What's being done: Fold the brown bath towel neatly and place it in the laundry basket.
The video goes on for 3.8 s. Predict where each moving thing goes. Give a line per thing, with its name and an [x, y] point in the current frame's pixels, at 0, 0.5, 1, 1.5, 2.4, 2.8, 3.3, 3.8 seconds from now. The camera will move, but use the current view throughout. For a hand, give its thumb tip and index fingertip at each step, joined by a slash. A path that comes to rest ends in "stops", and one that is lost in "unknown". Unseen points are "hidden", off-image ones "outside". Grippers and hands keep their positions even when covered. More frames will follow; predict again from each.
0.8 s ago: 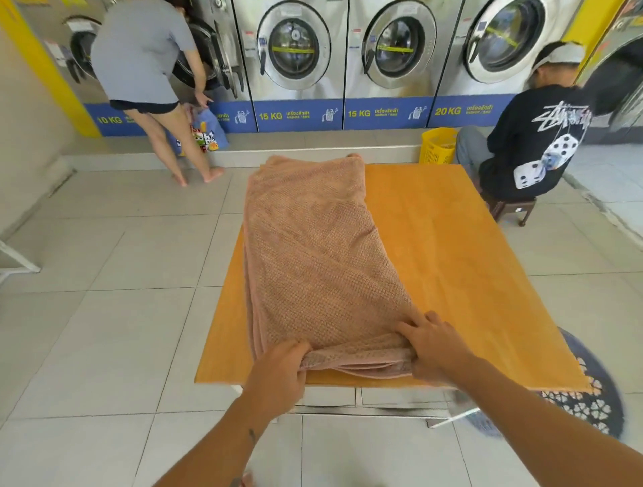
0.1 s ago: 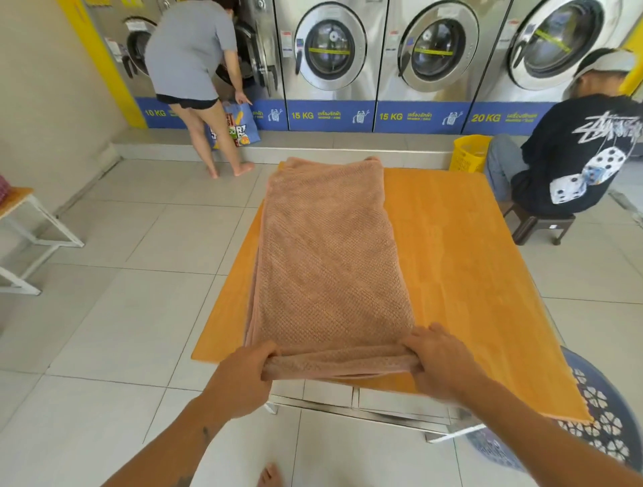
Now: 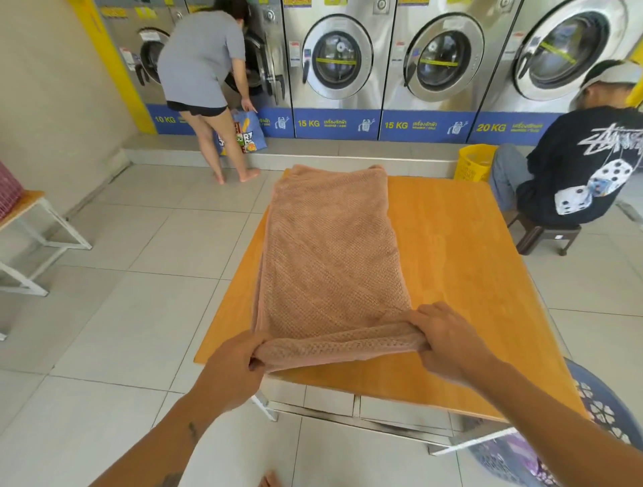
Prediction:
brown bath towel: [334, 266] [331, 245] [323, 224] [326, 234] [336, 230] [343, 235] [340, 217] [343, 229]
left hand: [259, 365]/[279, 350] [260, 285]/[267, 254] [275, 206]/[276, 184] [283, 220]/[282, 201] [291, 280]/[301, 270] [283, 262]/[289, 231] [285, 189]/[288, 175] [297, 190]/[300, 186]
right hand: [422, 343]/[397, 321] [410, 281]/[379, 254] [379, 204]/[363, 185] [378, 227]/[375, 208] [389, 281]/[367, 255] [404, 259]/[372, 229] [387, 188]/[370, 164] [378, 194]/[370, 182]

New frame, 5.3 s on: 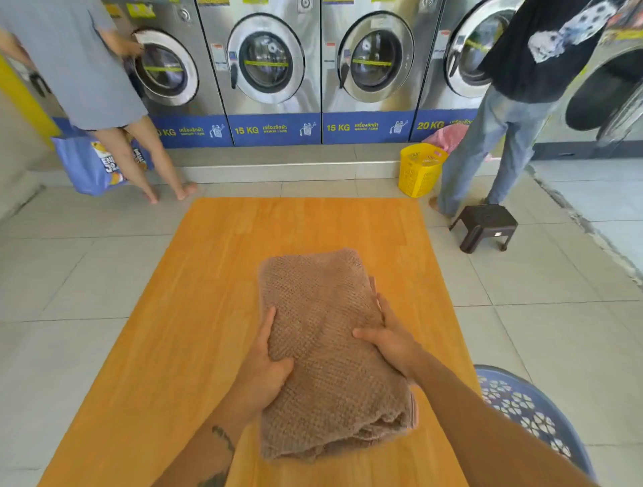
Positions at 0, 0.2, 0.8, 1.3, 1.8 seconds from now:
brown bath towel: [330, 353] [369, 373] [597, 448] [569, 462] [487, 473]
left hand: [299, 357]/[279, 305] [337, 367]/[327, 314] [557, 423]/[547, 367] [540, 436]/[528, 405] [471, 450]/[458, 433]
right hand: [354, 330]/[373, 289] [409, 362]/[418, 311] outside [598, 451]/[576, 418] [505, 462]/[497, 445]

